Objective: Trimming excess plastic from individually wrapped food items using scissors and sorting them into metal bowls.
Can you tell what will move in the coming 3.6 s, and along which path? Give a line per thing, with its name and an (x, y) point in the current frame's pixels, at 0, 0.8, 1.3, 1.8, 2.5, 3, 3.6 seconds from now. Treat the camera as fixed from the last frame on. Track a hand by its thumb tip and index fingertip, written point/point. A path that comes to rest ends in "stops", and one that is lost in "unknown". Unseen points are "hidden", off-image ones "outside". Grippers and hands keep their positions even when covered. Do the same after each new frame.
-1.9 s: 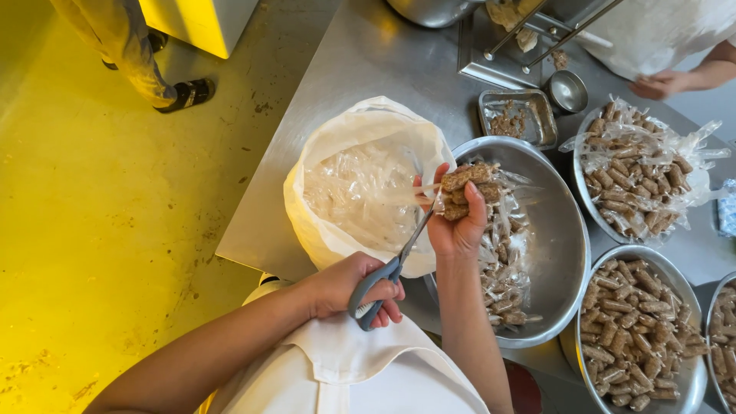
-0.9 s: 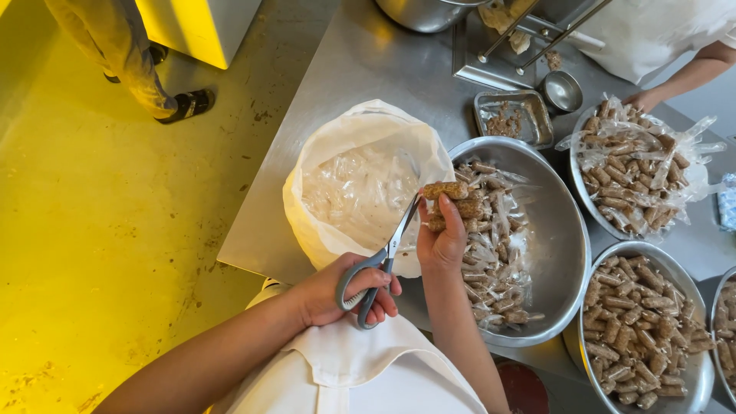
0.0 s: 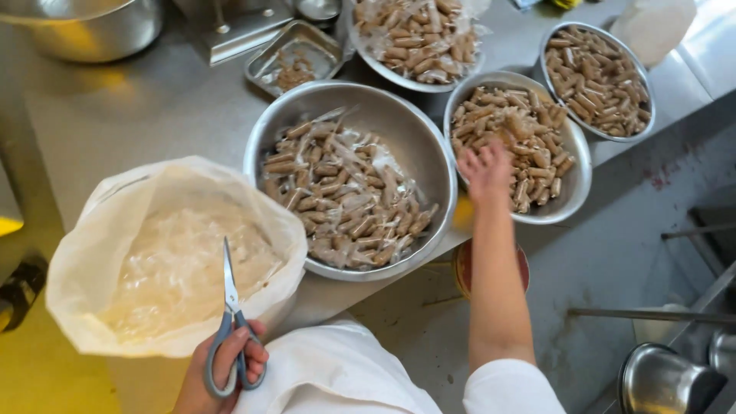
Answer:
grey-handled scissors: (233, 315) (316, 257) (296, 262) (302, 256) (303, 261) (310, 260) (307, 254)
bunch of wrapped brown rolls: hidden hidden hidden hidden (422, 124) (392, 179) (364, 150)
left hand: (245, 327)/(262, 329) (335, 265)/(340, 267) (318, 266)/(325, 267) (321, 268)/(326, 266) (325, 269)/(328, 267) (329, 265)/(332, 265) (326, 260)/(327, 258)
right hand: (491, 145)/(486, 150) (411, 163)/(410, 164) (370, 172)/(371, 164) (396, 171)/(394, 164) (408, 136)/(407, 119) (388, 187)/(390, 174) (367, 156)/(366, 146)

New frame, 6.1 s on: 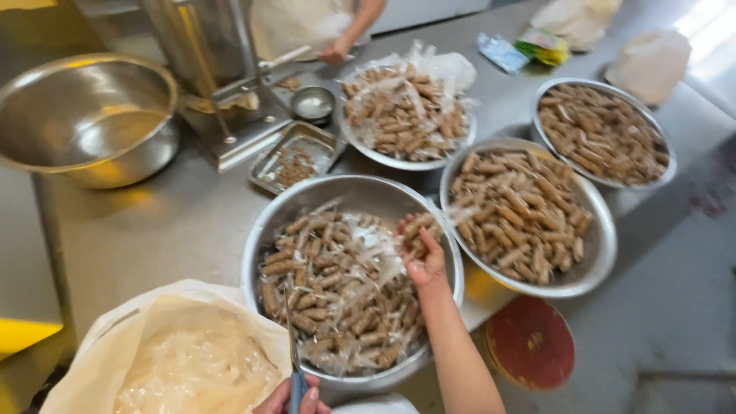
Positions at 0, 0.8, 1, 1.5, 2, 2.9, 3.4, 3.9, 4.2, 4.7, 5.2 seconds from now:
bunch of wrapped brown rolls: (420, 233) (241, 333) (222, 356) (210, 361) (207, 387) (239, 367) (301, 361) (259, 317) (195, 353) (228, 374) (239, 374)
right hand: (419, 228)/(415, 216) (237, 375)/(230, 317) (215, 398)/(197, 345) (218, 379)/(188, 355) (221, 372)/(176, 367) (250, 378)/(219, 357) (285, 366)/(289, 334) (238, 344)/(248, 301) (188, 349)/(171, 335) (239, 365)/(210, 361) (248, 373)/(221, 363)

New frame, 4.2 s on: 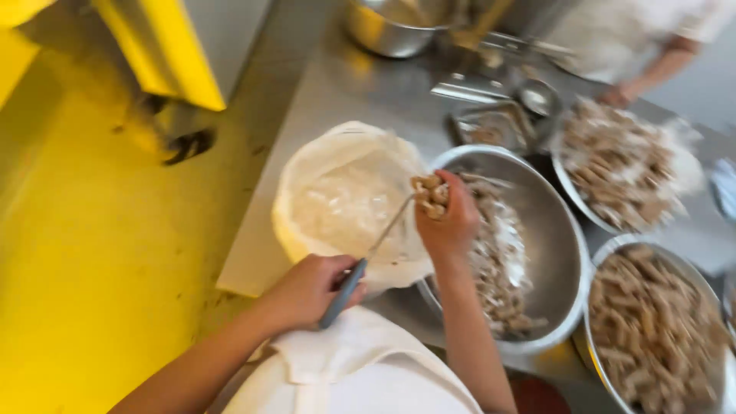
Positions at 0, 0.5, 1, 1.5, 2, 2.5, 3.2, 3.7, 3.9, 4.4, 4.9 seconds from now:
grey-handled scissors: (362, 265) (335, 277) (334, 271) (317, 273) (308, 264) (338, 263) (300, 263) (371, 284) (375, 285) (364, 282) (365, 280)
bunch of wrapped brown rolls: (431, 194) (405, 228) (414, 235) (398, 222) (389, 218) (397, 219) (378, 230) (443, 191) (448, 199) (444, 207) (441, 207)
left hand: (367, 292)/(360, 284) (334, 308)/(333, 304) (327, 298)/(327, 298) (307, 299)/(308, 290) (309, 287)/(307, 291) (331, 295)/(336, 295) (300, 283)/(300, 287) (374, 307)/(376, 324) (378, 301)/(383, 319) (370, 298)/(371, 313) (375, 300)/(376, 312)
right hand: (424, 189)/(436, 170) (412, 230)/(407, 210) (415, 241)/(414, 217) (384, 239)/(386, 211) (376, 238)/(379, 211) (389, 241)/(394, 200) (370, 256)/(367, 222) (444, 180)/(442, 173) (448, 189)/(446, 180) (448, 199)/(447, 190) (449, 199)/(443, 195)

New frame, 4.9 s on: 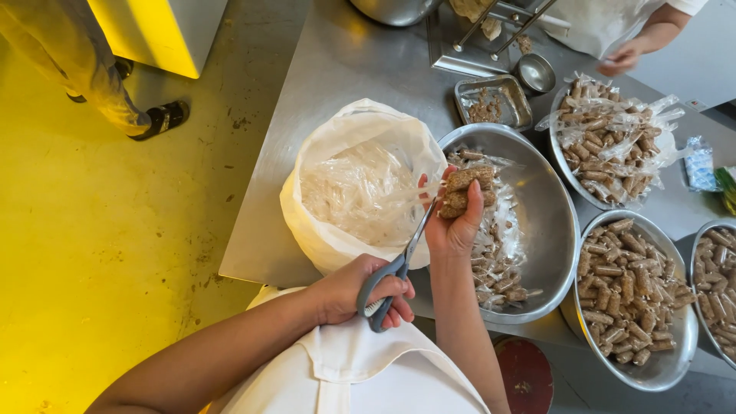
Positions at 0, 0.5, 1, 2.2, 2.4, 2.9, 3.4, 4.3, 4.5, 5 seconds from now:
grey-handled scissors: (398, 267) (400, 261) (399, 262) (427, 264) (436, 257) (426, 239) (437, 238) (441, 233) (437, 238) (437, 251)
bunch of wrapped brown rolls: (466, 191) (461, 198) (456, 204) hidden hidden hidden hidden hidden hidden hidden
left hand: (410, 287)/(409, 297) (411, 284)/(412, 293) (409, 283)/(408, 292) (432, 283)/(428, 294) (443, 277)/(438, 287) (438, 257)/(434, 264) (447, 260)/(444, 262) (453, 253)/(449, 257) (448, 258)/(444, 262) (448, 272)/(443, 276)
right hand: (475, 183)/(466, 178) (469, 188)/(462, 183) (460, 196)/(457, 194) (519, 277)/(527, 273) (506, 255)/(502, 250) (449, 213)/(451, 213) (518, 184)/(524, 180) (457, 181)/(471, 178) (479, 186)/(481, 177) (481, 232)/(475, 197)

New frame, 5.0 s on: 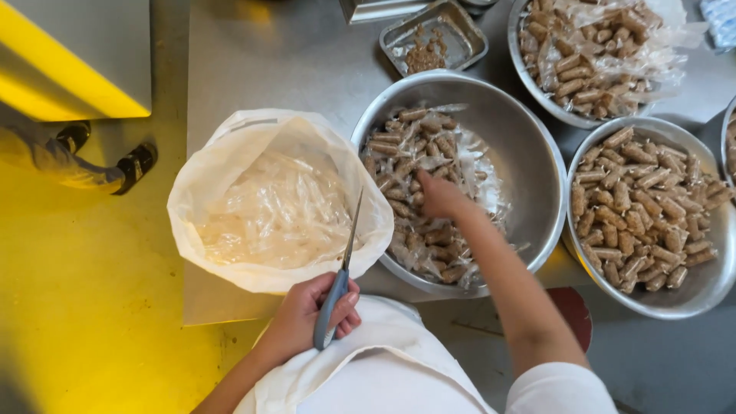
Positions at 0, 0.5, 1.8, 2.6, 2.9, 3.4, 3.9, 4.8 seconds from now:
grey-handled scissors: (342, 274) (324, 267) (277, 304) (252, 306) (253, 301) (260, 307) (259, 298) (282, 335)
bunch of wrapped brown rolls: hidden hidden (336, 217) (314, 218) (314, 215) (326, 202) (332, 213) (347, 179)
left hand: (357, 296)/(356, 300) (341, 288)/(340, 291) (267, 341)/(262, 326) (259, 331)/(263, 335) (266, 324)/(266, 332) (268, 336)/(277, 343) (265, 327)/(272, 329) (290, 371)/(295, 383)
right hand: (431, 209)/(418, 170) (412, 192)/(394, 171) (330, 249)/(328, 207) (329, 225)/(313, 202) (330, 220)/(317, 202) (339, 209)/(331, 190) (347, 212)/(332, 202) (340, 174)/(340, 153)

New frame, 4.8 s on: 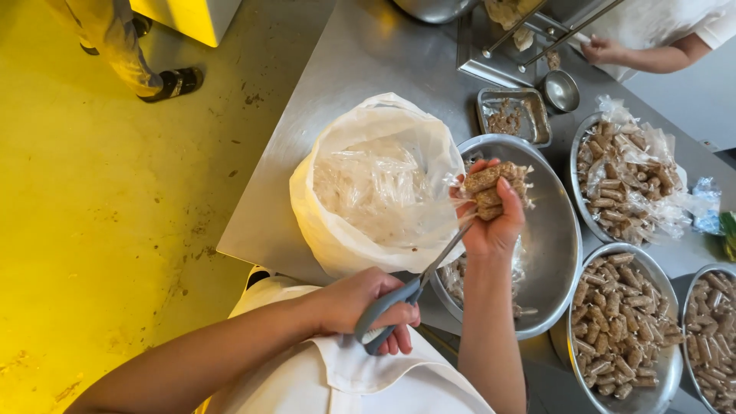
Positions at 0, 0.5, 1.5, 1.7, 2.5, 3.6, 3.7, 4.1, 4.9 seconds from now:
grey-handled scissors: (415, 285) (410, 276) (398, 271) (395, 262) (382, 259) (324, 112) (340, 115) (350, 85) hidden
bunch of wrapped brown rolls: (496, 189) (480, 196) (450, 201) (452, 201) (448, 205) hidden hidden hidden hidden
left hand: (419, 317)/(409, 330) (417, 303)/(413, 313) (408, 297)/(404, 307) (403, 284)/(399, 294) (390, 283)/(387, 291) (337, 141)/(315, 100) (341, 139)/(329, 111) (360, 118)/(350, 77) (360, 133)/(362, 97)
right hand: (498, 182)/(497, 167) (491, 189)/(484, 173) (463, 195)/(457, 182) (465, 193)/(459, 181) (455, 194)/(453, 188) (411, 217)/(408, 197) (375, 219)/(367, 193) (389, 237)/(384, 211) (473, 272)/(473, 263)

